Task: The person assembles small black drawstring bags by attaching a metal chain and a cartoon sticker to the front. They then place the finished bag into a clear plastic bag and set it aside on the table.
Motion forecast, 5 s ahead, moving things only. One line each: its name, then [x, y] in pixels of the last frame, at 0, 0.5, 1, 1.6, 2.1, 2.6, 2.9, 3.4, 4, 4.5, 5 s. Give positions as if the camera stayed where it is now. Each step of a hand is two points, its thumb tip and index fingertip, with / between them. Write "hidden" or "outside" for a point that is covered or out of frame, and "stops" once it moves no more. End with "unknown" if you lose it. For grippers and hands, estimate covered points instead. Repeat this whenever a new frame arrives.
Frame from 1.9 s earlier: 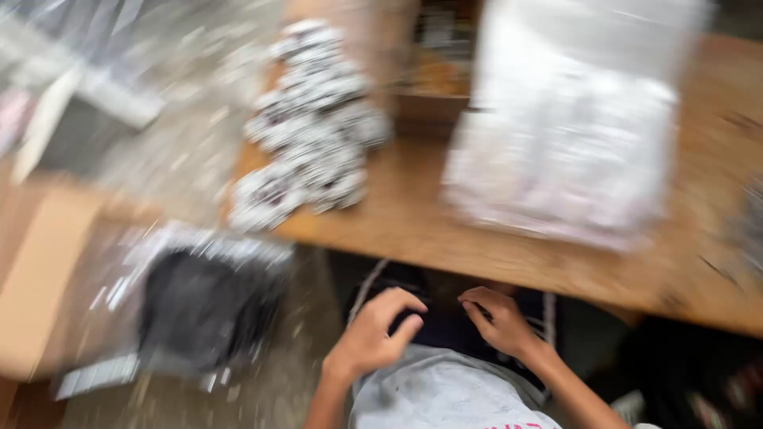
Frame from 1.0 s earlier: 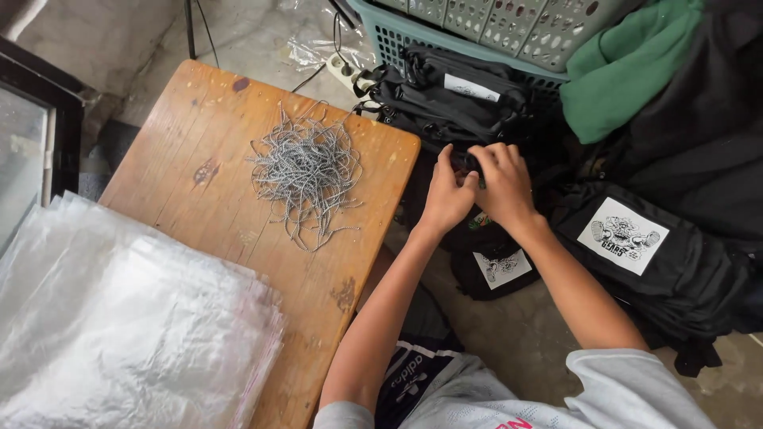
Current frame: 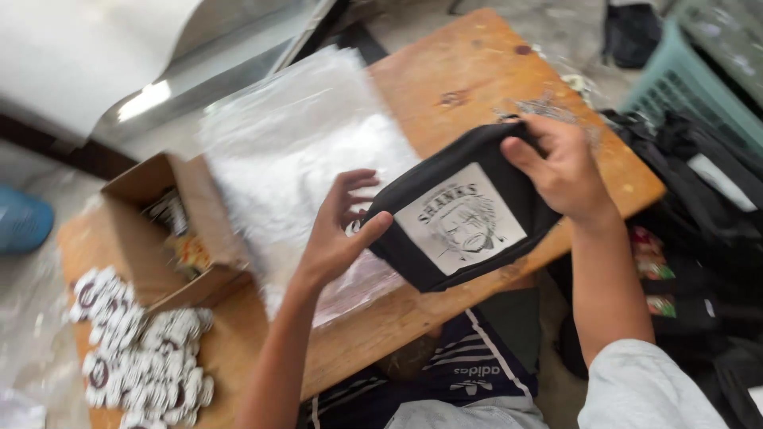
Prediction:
black pouch with Shanks print: [463, 212] [322, 188] [303, 185] [323, 190] stops
black-and-white braided cord: hidden hidden hidden hidden hidden hidden [530, 75] [360, 248] hidden hidden hidden
left hand: [395, 217]/[373, 170] [274, 217]/[279, 214] [263, 220]/[274, 215] [309, 243]/[286, 240] [350, 262]/[346, 242] [383, 263]/[381, 244] [371, 270]/[371, 251] [250, 366]/[252, 354] outside outside outside
right hand: [506, 141]/[499, 140] [341, 130]/[357, 117] [331, 167]/[358, 132] [346, 176]/[359, 156] [500, 106]/[502, 109] [503, 107]/[504, 115] [537, 38]/[533, 40] [333, 215]/[320, 228] outside/[134, 424] outside outside/[113, 391]

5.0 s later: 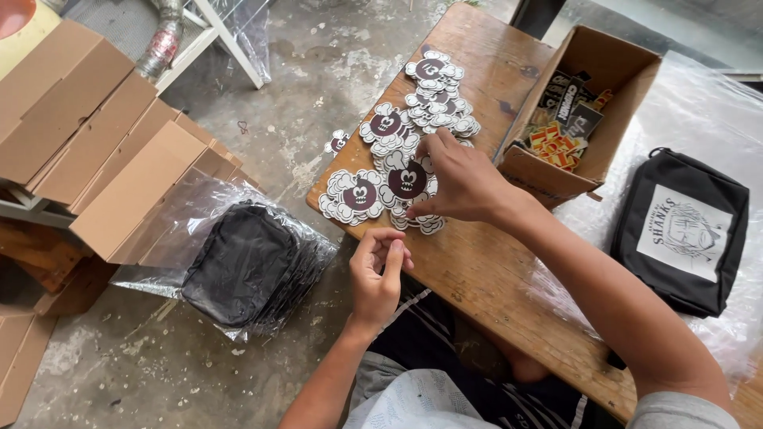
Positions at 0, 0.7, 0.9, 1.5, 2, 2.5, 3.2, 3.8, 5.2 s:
black-and-white braided cord: hidden hidden hidden outside [754, 251] [745, 260] outside outside [730, 288]
skull-and-crossbones cartoon tag: [409, 179] [440, 169] [505, 173] [760, 253] [723, 247] [721, 260] [727, 277] outside [740, 325]
left hand: [397, 242]/[404, 239] [445, 241]/[452, 239] [490, 239]/[474, 216] [761, 253]/[738, 248] [715, 254]/[697, 256] [723, 265]/[707, 268] [717, 275]/[701, 276] [641, 306]/[694, 310] [695, 269]/[676, 283]
right hand: [404, 217]/[422, 159] [460, 161]/[465, 171] [517, 179]/[522, 189] outside [754, 256]/[756, 259] [744, 265]/[750, 262] outside outside [744, 294]/[739, 292]

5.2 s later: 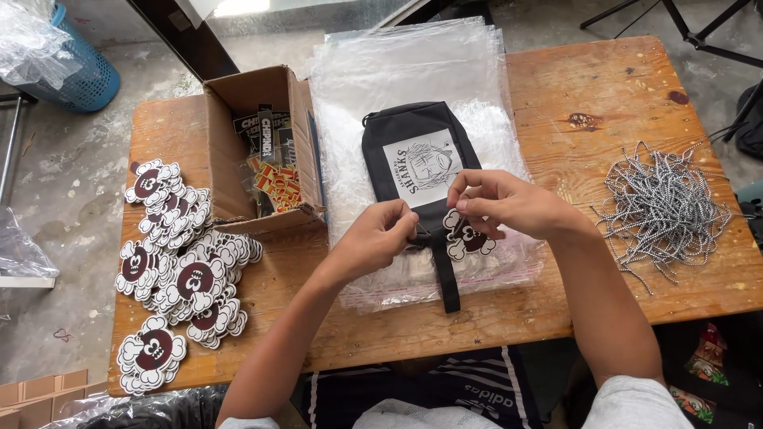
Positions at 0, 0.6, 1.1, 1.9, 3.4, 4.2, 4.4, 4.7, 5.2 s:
black-and-white braided cord: [447, 212] [434, 203] [425, 198] [422, 202] [427, 218] [424, 211] stops
skull-and-crossbones cartoon tag: [472, 235] [467, 230] [463, 236] [459, 240] [463, 236] [458, 237] [452, 234] [450, 236] [454, 229]
left hand: [414, 217]/[414, 237] [422, 210]/[425, 203] [418, 204]/[420, 200] [420, 205]/[421, 203] [418, 214]/[420, 221] [420, 208]/[423, 211] [418, 213]/[420, 218] [420, 209]/[422, 210] [418, 208]/[423, 212]
right hand: [460, 208]/[456, 209] [444, 197]/[439, 192] [431, 193]/[425, 189] [425, 204]/[421, 196] [432, 223]/[438, 226] [429, 214]/[426, 210] stops

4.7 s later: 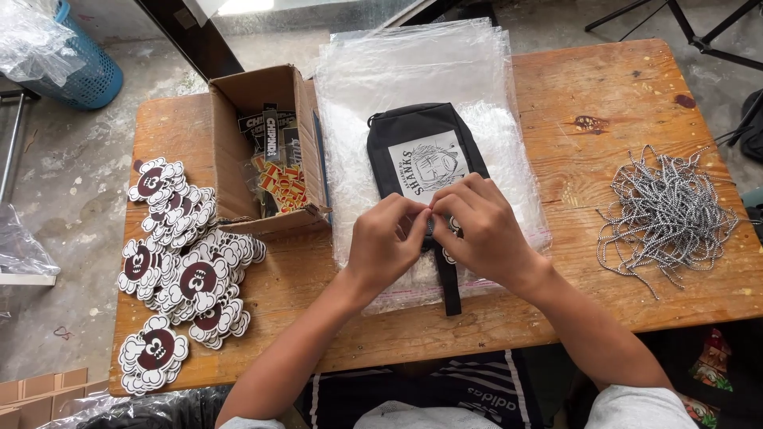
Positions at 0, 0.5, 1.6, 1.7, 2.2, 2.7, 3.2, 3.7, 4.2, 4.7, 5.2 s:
black pouch with Shanks print: [427, 166] [427, 166] [427, 166] [427, 166] [427, 166] [426, 176] [448, 191] [498, 256] [541, 290] [515, 344] [493, 249]
black-and-white braided cord: [430, 211] [430, 212] [433, 216] [434, 216] [434, 220] [416, 232] [439, 269] [496, 333] [545, 355] [573, 418] [501, 296]
skull-and-crossbones cartoon tag: [455, 238] [460, 232] [462, 245] [463, 246] [476, 232] [437, 194] [458, 210] [507, 279] [552, 307] [546, 358] [500, 256]
clear plastic bag: hidden hidden hidden hidden hidden hidden hidden [415, 179] [415, 179] [437, 184] [452, 193]
left hand: [426, 211]/[428, 212] [424, 210]/[429, 214] [419, 220]/[429, 217] [418, 222]/[431, 221] [422, 219]/[420, 218] [404, 203]/[369, 173] [439, 201]/[430, 191] [458, 275]/[426, 294] [404, 280]/[405, 262] [435, 255]/[426, 257] [477, 279]/[473, 277]
right hand: [438, 210]/[435, 215] [434, 213]/[434, 214] [446, 207]/[446, 216] [442, 210]/[442, 213] [463, 215]/[457, 217] [464, 188]/[488, 181] [548, 178]/[537, 168] [547, 315]/[550, 270] [593, 349]/[594, 311] [607, 391]/[575, 348] [512, 295]/[505, 257]

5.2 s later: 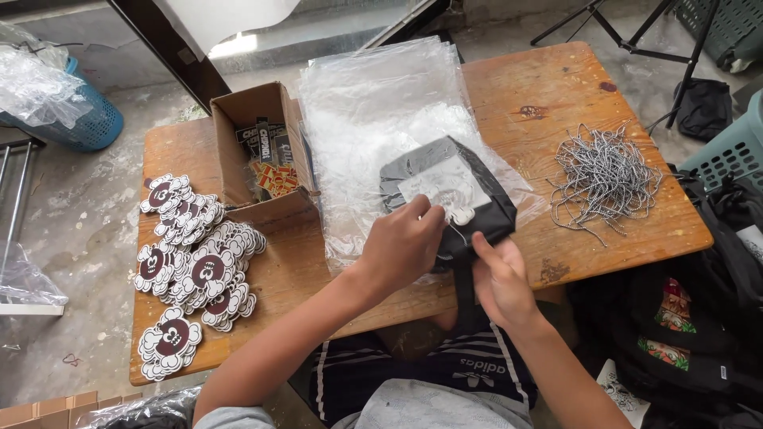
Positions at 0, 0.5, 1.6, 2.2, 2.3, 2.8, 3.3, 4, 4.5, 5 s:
black pouch with Shanks print: [448, 200] [423, 168] [420, 142] [416, 148] stops
skull-and-crossbones cartoon tag: [453, 203] [422, 164] [421, 137] [417, 153] stops
narrow black sticker with white lettering: [265, 143] [265, 143] [265, 143] [265, 143] [265, 143] [265, 143] [265, 143] [255, 130] [451, 224] [420, 182]
left hand: [438, 223]/[434, 222] [415, 200]/[416, 201] [355, 249]/[359, 224] [387, 284]/[351, 246] [384, 257]/[356, 243] [411, 201]/[396, 168] [326, 209]/[319, 183] [298, 217]/[301, 208] [395, 265]/[397, 238] [422, 210]/[417, 210]
right hand: [468, 235]/[462, 210] [448, 206]/[443, 212] [436, 180]/[436, 179] [433, 294]/[447, 269] [457, 275]/[462, 266] [407, 186]/[414, 154] [324, 152]/[322, 138] [238, 122]/[243, 124] [491, 240]/[480, 226] [432, 231]/[425, 219]

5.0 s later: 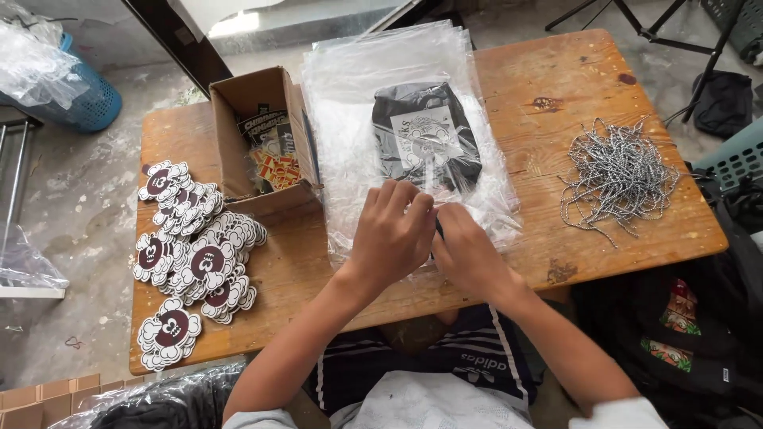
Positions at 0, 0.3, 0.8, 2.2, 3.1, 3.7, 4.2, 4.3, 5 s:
black pouch with Shanks print: [426, 138] [426, 138] [426, 138] [426, 138] [427, 146] [460, 158] [282, 343] [231, 395] outside
clear plastic bag: [408, 145] [408, 150] [409, 155] [401, 120] [401, 128] [424, 145] [242, 343] [184, 408] outside
narrow black sticker with white lettering: [429, 179] [424, 131] [431, 114] [431, 114] [430, 123] hidden hidden hidden hidden
left hand: [431, 209]/[426, 210] [428, 219]/[424, 217] [368, 272]/[388, 240] [334, 194]/[351, 209] [382, 222]/[408, 182] [433, 193]/[408, 137] [189, 413]/[176, 399] outside outside
right hand: [440, 229]/[432, 216] [409, 199]/[430, 167] [456, 277]/[472, 246] [492, 148]/[483, 181] [478, 141]/[482, 165] [477, 140]/[483, 129] [338, 306]/[316, 290] [251, 380]/[233, 349] outside/[94, 410]

